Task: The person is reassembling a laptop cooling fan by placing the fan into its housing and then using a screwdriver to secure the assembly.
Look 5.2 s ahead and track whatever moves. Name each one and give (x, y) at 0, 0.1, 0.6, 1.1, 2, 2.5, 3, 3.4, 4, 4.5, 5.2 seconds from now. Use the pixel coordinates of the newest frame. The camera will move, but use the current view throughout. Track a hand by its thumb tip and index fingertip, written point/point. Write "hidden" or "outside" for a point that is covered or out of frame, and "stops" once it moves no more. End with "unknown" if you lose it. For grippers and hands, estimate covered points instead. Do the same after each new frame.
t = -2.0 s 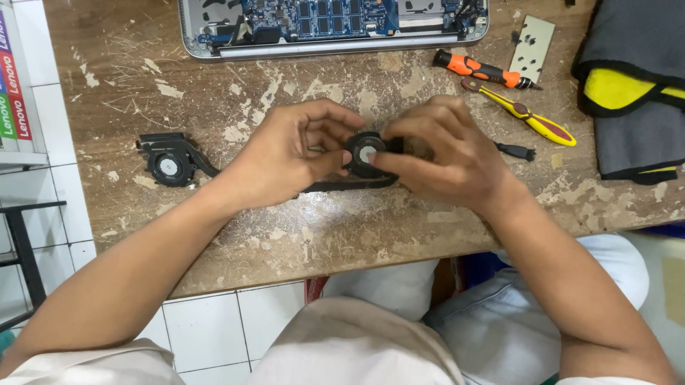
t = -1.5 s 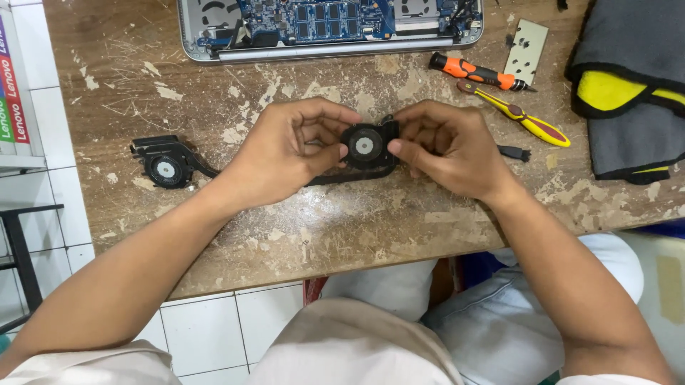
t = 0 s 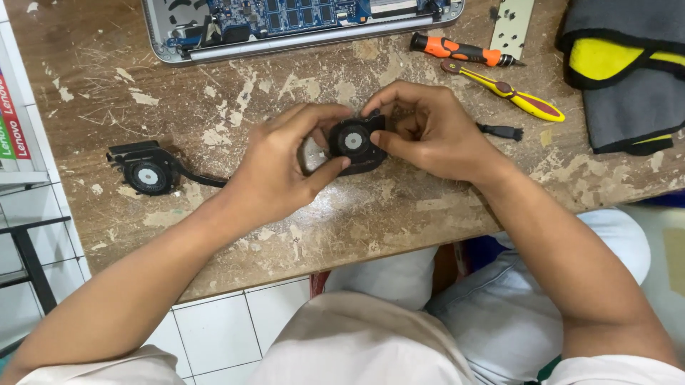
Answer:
orange and black screwdriver: (464, 51) (464, 51) (464, 51) (464, 51) (463, 41) (404, 66) (416, 61) (425, 91) (423, 102) (423, 103) (410, 110)
left hand: (344, 161)/(350, 115) (346, 163)/(349, 116) (344, 165)/(348, 114) (345, 167)/(352, 132) (346, 164)/(350, 132) (348, 163)/(354, 134) (351, 156)/(348, 130) (341, 122)/(330, 106) (334, 123)/(331, 114) (329, 123)/(331, 118) (330, 131)/(330, 122)
right hand: (370, 138)/(362, 119) (372, 139)/(362, 119) (370, 136)/(358, 113) (370, 136)/(359, 110) (468, 57)/(466, 32) (400, 76)/(398, 58) (418, 69)/(416, 55) (431, 105)/(431, 82) (432, 118)/(454, 83) (432, 119)/(463, 81) (410, 118)/(410, 106)

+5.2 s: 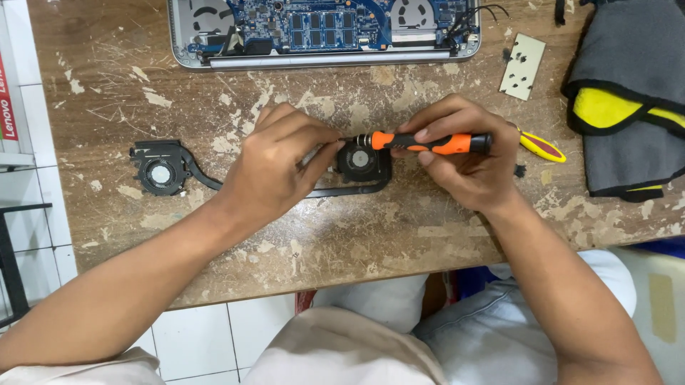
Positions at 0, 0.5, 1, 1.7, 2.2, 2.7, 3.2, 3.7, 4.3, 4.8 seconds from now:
orange and black screwdriver: (422, 142) (420, 142) (421, 144) (419, 144) (432, 136) (473, 91) (423, 103) (422, 102) (420, 99) (424, 104)
left hand: (338, 151)/(340, 143) (337, 151)/(340, 142) (336, 151)/(342, 143) (336, 153)/(342, 151) (345, 155)/(348, 142) (358, 199)/(361, 166) (346, 182)/(368, 162) (357, 190)/(369, 158) (361, 196)/(364, 162) (359, 196)/(365, 164)
right hand: (421, 149)/(422, 137) (417, 150)/(419, 139) (418, 152)/(420, 140) (407, 154)/(417, 136) (415, 147)/(432, 125) (460, 105)/(550, 46) (414, 119)/(458, 67) (413, 118)/(460, 68) (408, 117)/(454, 71) (409, 122)/(461, 74)

